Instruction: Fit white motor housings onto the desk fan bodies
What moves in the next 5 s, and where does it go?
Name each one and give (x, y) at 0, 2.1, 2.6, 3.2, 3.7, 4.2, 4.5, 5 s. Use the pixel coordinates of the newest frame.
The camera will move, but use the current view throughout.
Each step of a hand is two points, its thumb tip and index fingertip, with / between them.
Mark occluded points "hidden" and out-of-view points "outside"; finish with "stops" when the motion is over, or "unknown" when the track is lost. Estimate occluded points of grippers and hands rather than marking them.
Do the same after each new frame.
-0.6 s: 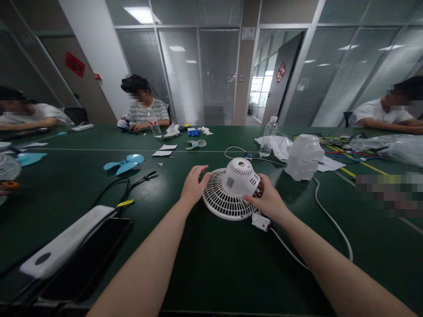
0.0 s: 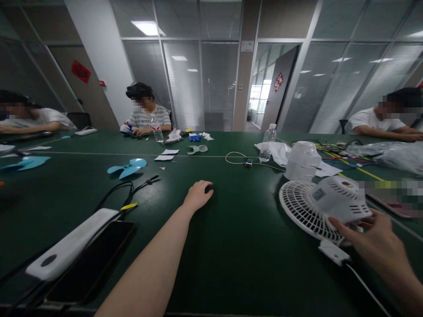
white desk fan body with round grille: (313, 214) hidden (326, 200) stops
white vented motor housing: (340, 200) hidden hidden (353, 175) (314, 134) (308, 145) (309, 146) (260, 148)
stack of white motor housings: (302, 162) (302, 162) (302, 162) (302, 162) (302, 162) (299, 165) (298, 165) (255, 169)

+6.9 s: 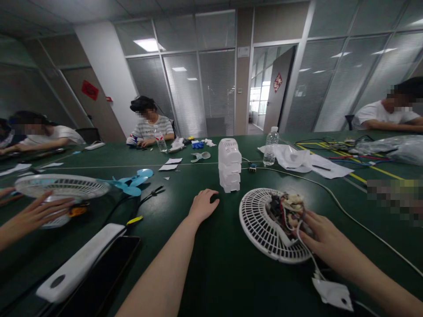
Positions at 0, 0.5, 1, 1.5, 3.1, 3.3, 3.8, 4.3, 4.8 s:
white desk fan body with round grille: (276, 225) (237, 221) (235, 221) (236, 219) hidden (238, 226) (242, 232) stops
white vented motor housing: (229, 151) (229, 151) (229, 151) (228, 150) (246, 187) (240, 199) stops
right hand: (295, 226)/(291, 214) (249, 224)/(250, 209) (250, 189)/(244, 178) (226, 155)/(237, 143) (253, 205)/(261, 183) (252, 205)/(257, 186) (261, 203)/(260, 184) (252, 223)/(252, 185) (250, 220)/(252, 185)

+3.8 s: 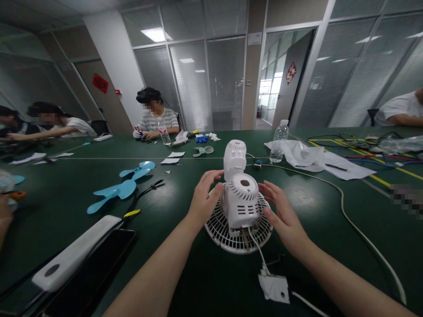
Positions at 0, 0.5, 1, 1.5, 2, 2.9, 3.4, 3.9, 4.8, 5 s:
left hand: (222, 184)/(223, 172) (241, 229)/(229, 171) (236, 228)/(232, 177) (234, 230)/(232, 180) (233, 231)/(235, 185) (233, 237)/(233, 185) (233, 236)/(231, 183) (232, 237)/(233, 184) stops
right hand: (263, 206)/(264, 184) (251, 228)/(254, 184) (249, 225)/(254, 184) (248, 220)/(252, 186) (249, 224)/(253, 187) (248, 230)/(250, 188) (248, 229)/(250, 186) (248, 229)/(249, 189) stops

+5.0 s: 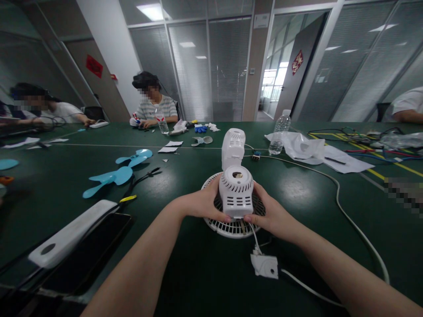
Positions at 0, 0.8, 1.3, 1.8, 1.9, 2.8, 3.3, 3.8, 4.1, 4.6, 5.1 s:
left hand: (229, 222)/(231, 173) (230, 218)/(230, 171) (229, 220)/(232, 175) (226, 222)/(230, 175) (226, 222)/(229, 176) (229, 220)/(226, 169) (236, 216)/(235, 164) stops

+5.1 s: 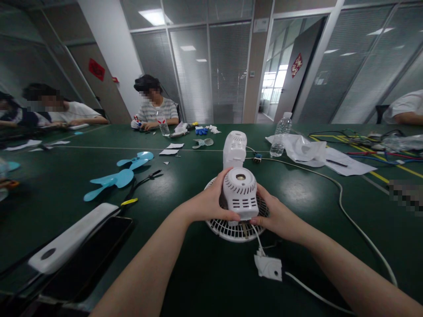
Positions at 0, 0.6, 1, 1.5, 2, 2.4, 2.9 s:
white desk fan body with round grille: (236, 225) (236, 225) (236, 225) (235, 214) stops
white vented motor housing: (241, 193) (241, 194) (238, 195) (249, 188) (248, 188) stops
left hand: (238, 220)/(235, 166) (228, 190)/(224, 160) (220, 183)/(224, 179) (216, 181)/(216, 184) (205, 179)/(207, 184) stops
right hand: (250, 218)/(248, 179) (249, 220)/(249, 179) (265, 213)/(257, 175) (252, 207)/(263, 173) (249, 207)/(260, 178) (248, 207)/(259, 177) (250, 209)/(255, 175)

